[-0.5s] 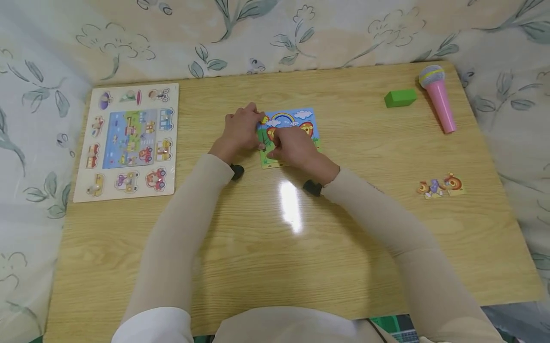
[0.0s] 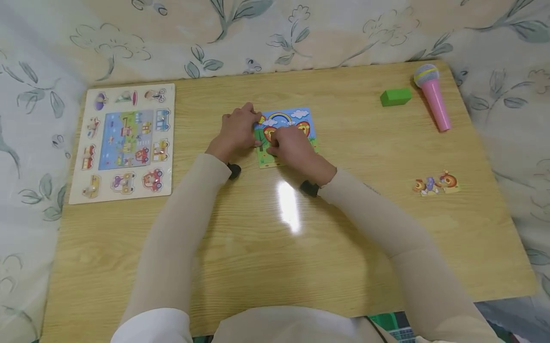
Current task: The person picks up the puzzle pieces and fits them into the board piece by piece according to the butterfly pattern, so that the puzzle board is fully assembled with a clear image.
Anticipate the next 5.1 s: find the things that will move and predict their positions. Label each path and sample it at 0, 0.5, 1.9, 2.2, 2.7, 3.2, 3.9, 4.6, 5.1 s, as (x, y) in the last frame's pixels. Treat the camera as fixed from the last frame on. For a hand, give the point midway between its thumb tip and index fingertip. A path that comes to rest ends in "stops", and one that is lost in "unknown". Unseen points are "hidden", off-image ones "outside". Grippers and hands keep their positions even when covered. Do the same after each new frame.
purple butterfly body puzzle piece: (426, 187) (426, 187) (380, 171) (317, 155) (288, 151) stops
right hand: (274, 152) (304, 145) (389, 166) (324, 151) (293, 147) (291, 148) (294, 152) (426, 155) (458, 182)

